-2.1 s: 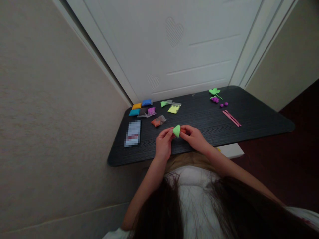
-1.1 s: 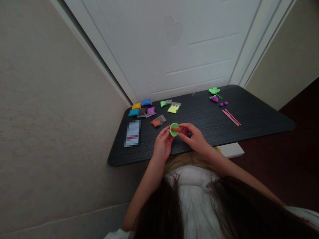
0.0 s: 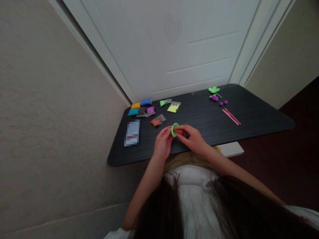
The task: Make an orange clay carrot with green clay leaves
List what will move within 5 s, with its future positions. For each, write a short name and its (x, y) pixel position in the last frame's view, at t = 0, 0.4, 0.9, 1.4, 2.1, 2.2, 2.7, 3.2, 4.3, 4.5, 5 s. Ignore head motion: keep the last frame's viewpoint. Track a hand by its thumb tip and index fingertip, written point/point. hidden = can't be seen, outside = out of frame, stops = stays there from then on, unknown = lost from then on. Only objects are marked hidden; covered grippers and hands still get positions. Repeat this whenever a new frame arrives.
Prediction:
green clay cone with orange stem: (175, 130) (176, 130) (176, 131) (175, 130) (174, 127) (174, 127) (177, 130) (180, 132) (179, 134) stops
left hand: (171, 130)/(172, 127) (171, 130)/(173, 127) (172, 130)/(173, 128) (170, 130)/(171, 127) (171, 131)/(169, 127) (169, 130)/(168, 127) (171, 130)/(172, 127) (174, 133)/(173, 130) (176, 134)/(177, 132) stops
right hand: (179, 136)/(175, 129) (179, 135)/(175, 130) (179, 135)/(176, 130) (180, 134)/(177, 129) (178, 134)/(177, 133) (179, 132)/(178, 131) (183, 129)/(181, 130) (185, 129)/(184, 131) (184, 131)/(182, 133) stops

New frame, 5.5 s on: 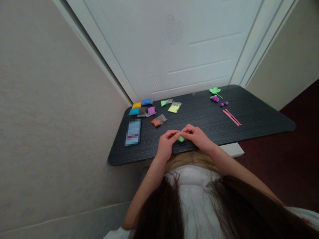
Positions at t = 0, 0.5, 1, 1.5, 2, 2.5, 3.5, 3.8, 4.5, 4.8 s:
green clay cone with orange stem: (181, 138) (180, 136) (179, 135) (179, 134) (177, 134) (177, 133) (174, 127) (176, 130) (178, 134) (177, 134)
left hand: (179, 134)/(179, 133) (176, 134)/(177, 133) (176, 134)/(177, 134) (174, 133)/(176, 132) (173, 133)/(174, 132) (172, 133)/(173, 132) (170, 130)/(171, 127) (170, 130)/(172, 129) (174, 131)/(176, 131) (173, 130)/(176, 132)
right hand: (182, 134)/(181, 136) (182, 134)/(181, 136) (183, 134)/(182, 137) (184, 133)/(182, 136) (184, 133)/(181, 132) (183, 133)/(181, 131) (191, 125)/(188, 121) (180, 137)/(179, 127) (181, 138)/(177, 133) (180, 138)/(178, 134)

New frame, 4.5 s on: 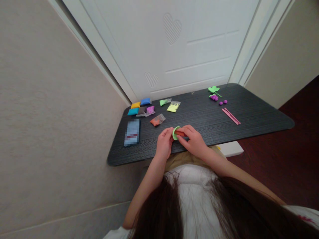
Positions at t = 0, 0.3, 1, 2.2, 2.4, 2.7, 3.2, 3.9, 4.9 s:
green clay cone with orange stem: (177, 133) (176, 133) (177, 126) (177, 126) (176, 126) (178, 126) (180, 128) (179, 128) (173, 130)
left hand: (173, 130)/(175, 131) (172, 129)/(175, 131) (175, 127)/(174, 124) (175, 126)/(176, 121) (172, 125)/(173, 120) (175, 126)/(175, 122) (179, 127)/(180, 124) (177, 126)/(177, 123) (152, 131)/(156, 130)
right hand: (180, 137)/(176, 132) (180, 137)/(177, 133) (187, 128)/(184, 124) (189, 127)/(185, 126) (188, 127)/(185, 126) (188, 127)/(185, 126) (188, 128)/(184, 127) (188, 127)/(184, 126) (177, 126)/(176, 123)

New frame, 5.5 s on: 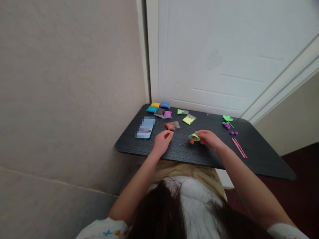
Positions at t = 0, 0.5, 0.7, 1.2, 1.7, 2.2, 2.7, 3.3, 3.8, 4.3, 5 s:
green clay cone with orange stem: (194, 138) (198, 142) (198, 142) (198, 142) (200, 144) (200, 126) (195, 125) (192, 128) stops
left hand: (172, 134)/(174, 134) (174, 134)/(174, 135) (174, 134)/(175, 135) (176, 135)/(176, 136) (176, 136)/(176, 136) (191, 125)/(191, 123) (191, 128)/(191, 123) (191, 131)/(192, 128) stops
right hand: (196, 133)/(194, 136) (201, 132)/(199, 134) (205, 135)/(202, 136) (209, 143)/(204, 141) (206, 143)/(203, 140) (205, 126)/(201, 125) (201, 125)/(199, 124) (198, 127)/(196, 126) stops

